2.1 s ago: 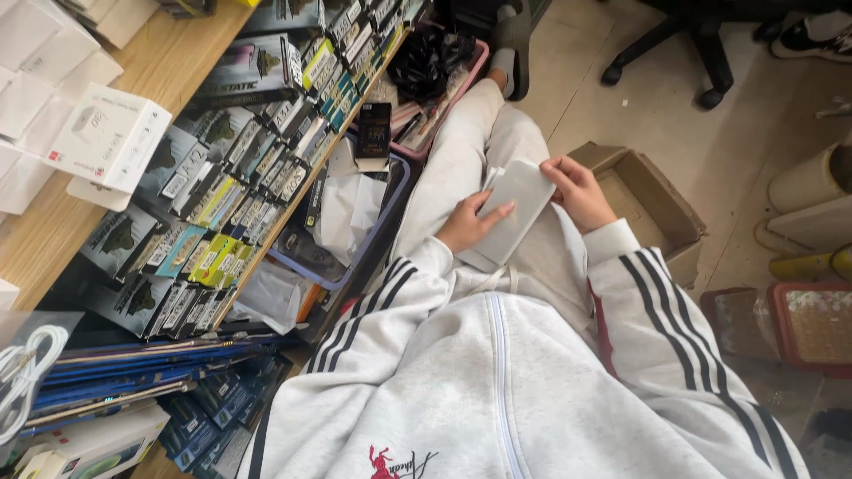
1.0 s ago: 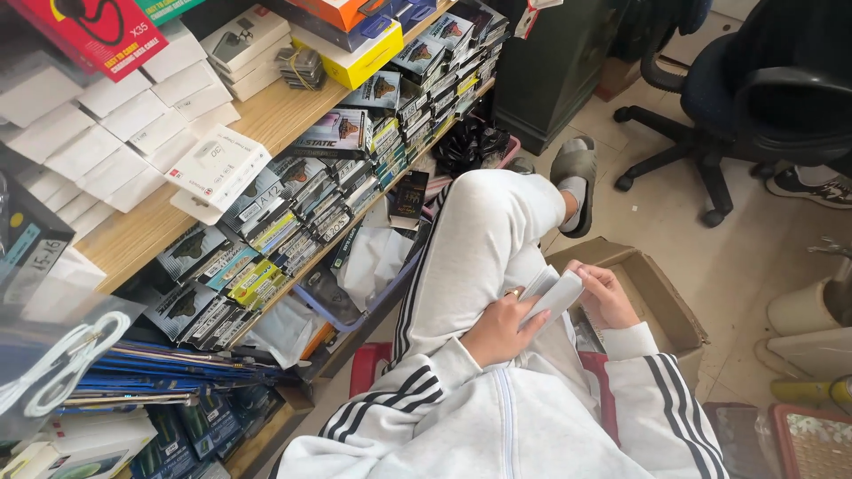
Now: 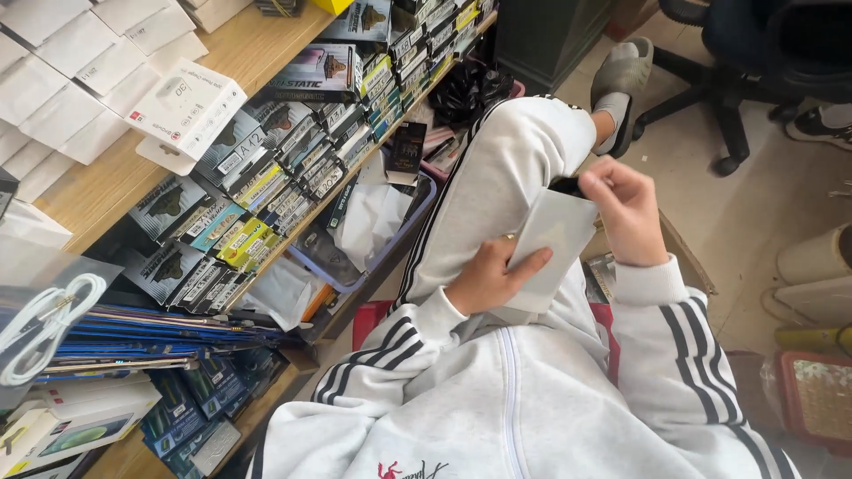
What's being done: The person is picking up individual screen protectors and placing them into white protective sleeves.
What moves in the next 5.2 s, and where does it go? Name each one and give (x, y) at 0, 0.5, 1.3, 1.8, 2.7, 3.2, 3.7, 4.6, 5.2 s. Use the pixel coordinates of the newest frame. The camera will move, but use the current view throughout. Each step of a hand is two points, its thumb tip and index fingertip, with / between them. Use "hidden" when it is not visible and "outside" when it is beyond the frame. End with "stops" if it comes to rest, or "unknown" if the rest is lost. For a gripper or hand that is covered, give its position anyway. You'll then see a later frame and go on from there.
black screen protector with gold logo: (559, 220) (544, 193) (565, 198) (582, 167) (578, 184) (566, 165) (569, 173) (571, 177) (575, 177)
white protective sleeve: (547, 250) (532, 238) (550, 235) (555, 229) (541, 232) (528, 227) (529, 229) (530, 235) (533, 237)
stack of white sleeves: (519, 286) (509, 266) (529, 232) (527, 242) (525, 256) stops
left hand: (551, 256)/(529, 274) (536, 243)/(518, 267) (554, 241)/(514, 267) (557, 236)/(524, 263) (546, 224)/(530, 256) (524, 210)/(522, 244) (524, 218)/(524, 238) (527, 218)/(521, 248) (530, 220)/(521, 251)
right hand: (576, 178)/(577, 195) (575, 151)/(564, 169) (582, 165)/(585, 194) (616, 130)/(598, 149) (601, 140)/(625, 107) (562, 218)/(537, 198) (604, 168)/(607, 118) (610, 167)/(608, 120) (566, 208)/(542, 196)

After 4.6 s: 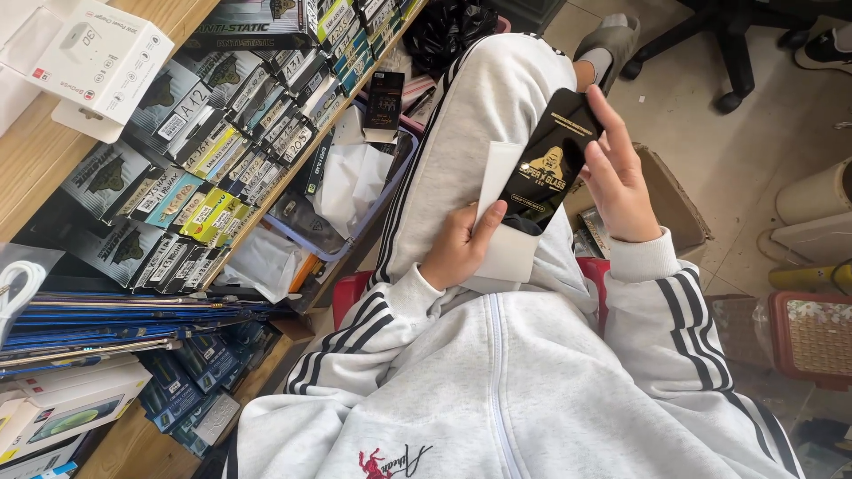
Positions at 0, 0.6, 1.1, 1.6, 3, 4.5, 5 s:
black screen protector with gold logo: (550, 162) (554, 163) (551, 162) (532, 140) (561, 174) (564, 179) (650, 119)
white protective sleeve: (506, 226) (509, 229) (509, 228) (499, 215) (511, 229) (513, 227) (524, 239)
stack of white sleeves: (495, 253) (498, 255) (498, 254) (497, 253) (497, 256) (488, 230) (502, 223)
left hand: (502, 208)/(497, 241) (506, 210)/(497, 244) (505, 209)/(497, 243) (488, 198)/(487, 233) (512, 216)/(498, 247) (503, 210)/(501, 234) (523, 222)/(513, 237)
right hand: (591, 151)/(589, 99) (544, 197)/(518, 184) (543, 190)/(535, 141) (535, 220)/(513, 219) (594, 152)/(610, 92) (547, 185)/(564, 176) (660, 125)/(663, 111)

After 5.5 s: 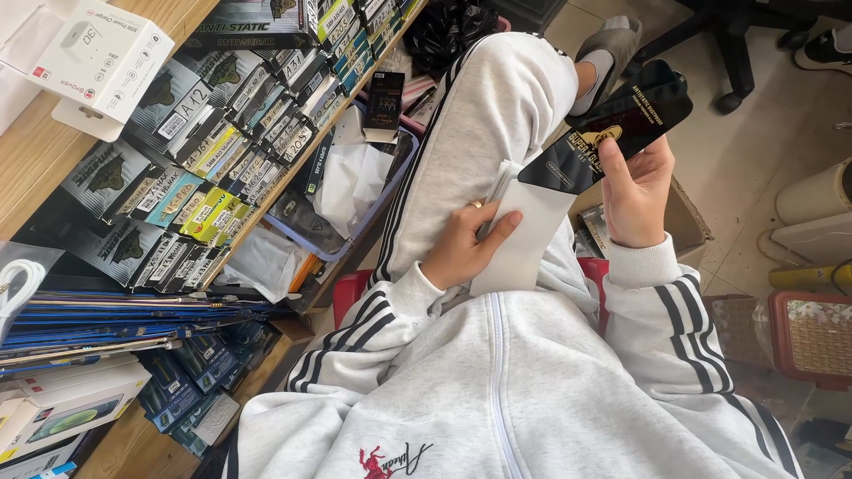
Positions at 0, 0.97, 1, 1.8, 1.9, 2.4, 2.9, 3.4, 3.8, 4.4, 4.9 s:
black screen protector with gold logo: (606, 133) (542, 179) (540, 183) hidden hidden hidden hidden hidden hidden hidden hidden
white protective sleeve: (522, 237) (516, 237) (516, 237) (518, 234) (540, 215) (657, 181) (613, 250) hidden hidden hidden hidden
left hand: (519, 218)/(507, 239) (513, 214)/(504, 240) (512, 214)/(504, 240) (510, 214)/(512, 230) (505, 209)/(516, 224) (507, 209)/(524, 221) (502, 210)/(521, 223) (500, 208)/(521, 222) (503, 208)/(523, 222) (504, 207)/(525, 222) (504, 219)/(524, 215)
right hand: (609, 138)/(619, 125) (594, 145)/(582, 118) (591, 146)/(577, 122) (543, 189)/(543, 183) (577, 163)/(577, 165) (714, 177)/(705, 174) (634, 264)/(643, 266) (610, 273)/(624, 268) (600, 259)/(613, 252) (594, 253)/(604, 245) (589, 238)/(595, 232)

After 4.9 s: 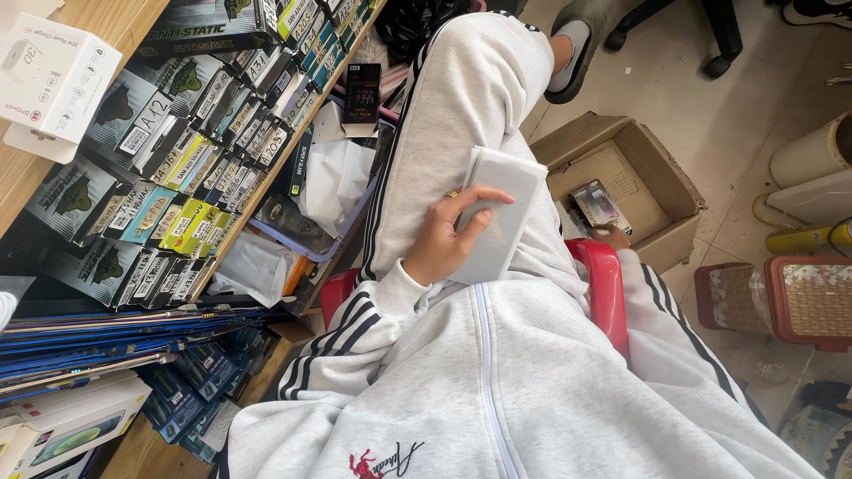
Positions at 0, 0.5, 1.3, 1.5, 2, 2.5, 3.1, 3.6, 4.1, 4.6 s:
black screen protector with gold logo: hidden hidden (487, 205) (479, 239) (485, 208) (484, 229) (495, 175) (595, 113) (495, 167) (470, 151)
white protective sleeve: (493, 220) (500, 215) (486, 204) (480, 236) (486, 205) (484, 225) (477, 217) (481, 210) (467, 229) (447, 216)
stack of white sleeves: (489, 217) (475, 210) (443, 239) (439, 243) (446, 236) (446, 236) (438, 233) (438, 235) (437, 237) (429, 237)
left hand: (488, 211)/(507, 206) (490, 211)/(498, 191) (440, 214)/(447, 181) (443, 224)/(450, 194) (469, 234)/(466, 224) (468, 240)/(456, 255) (467, 236)/(455, 251) (458, 230)/(462, 213) (459, 223)/(462, 237) (431, 205)/(441, 229)
right hand: (581, 223)/(587, 217) (538, 153)/(527, 137) (516, 137)/(516, 127) (488, 176)/(488, 161) (524, 144)/(522, 136) (506, 162)/(504, 165) (523, 144)/(527, 150) (643, 106)/(622, 109) (528, 134)/(537, 92) (470, 226)/(436, 203)

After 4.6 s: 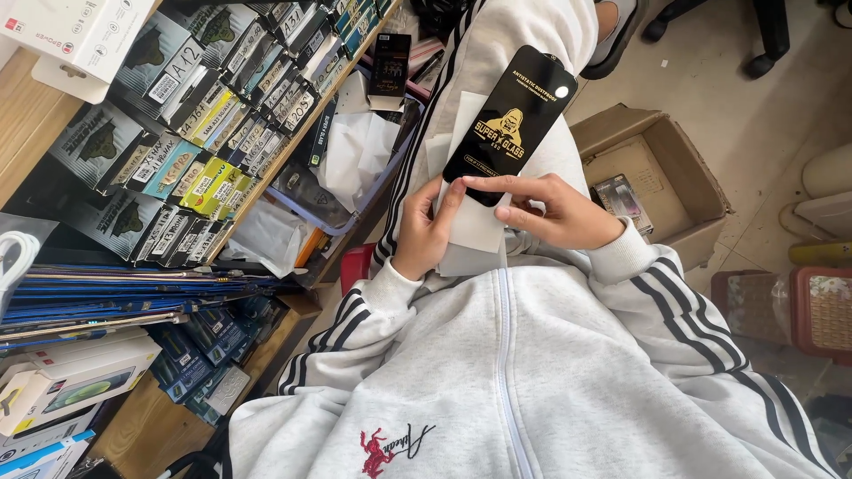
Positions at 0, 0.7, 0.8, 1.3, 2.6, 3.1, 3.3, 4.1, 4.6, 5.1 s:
black screen protector with gold logo: (510, 126) (509, 120) (500, 117) (515, 135) (525, 138) (522, 143) (519, 133) (508, 128) stops
left hand: (464, 180)/(471, 205) (466, 178)/(475, 201) (458, 177)/(469, 200) (467, 187)/(478, 203) (471, 193)/(484, 198) (476, 194)/(486, 204) (469, 189)/(481, 199) (464, 183)/(473, 204) stops
right hand: (500, 206)/(468, 179) (502, 202)/(472, 164) (497, 215)/(464, 182) (538, 153)/(534, 97) (494, 212)/(467, 173) (551, 141)/(562, 80) (520, 175)/(508, 124) (506, 194)/(484, 151) (500, 217)/(475, 203) (538, 148)/(555, 78)

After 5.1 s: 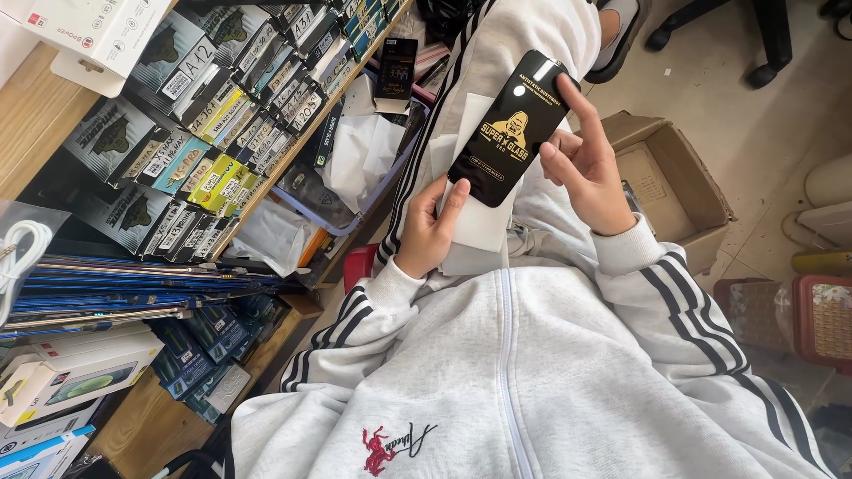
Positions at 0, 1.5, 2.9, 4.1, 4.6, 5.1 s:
black screen protector with gold logo: (511, 129) (524, 138) (528, 142) (520, 132) (517, 127) (525, 137)
right hand: (545, 150)/(563, 80) (508, 208)/(480, 183) (539, 150)/(563, 78) (504, 221)/(476, 180) (516, 216)/(489, 198) (532, 164)/(547, 94)

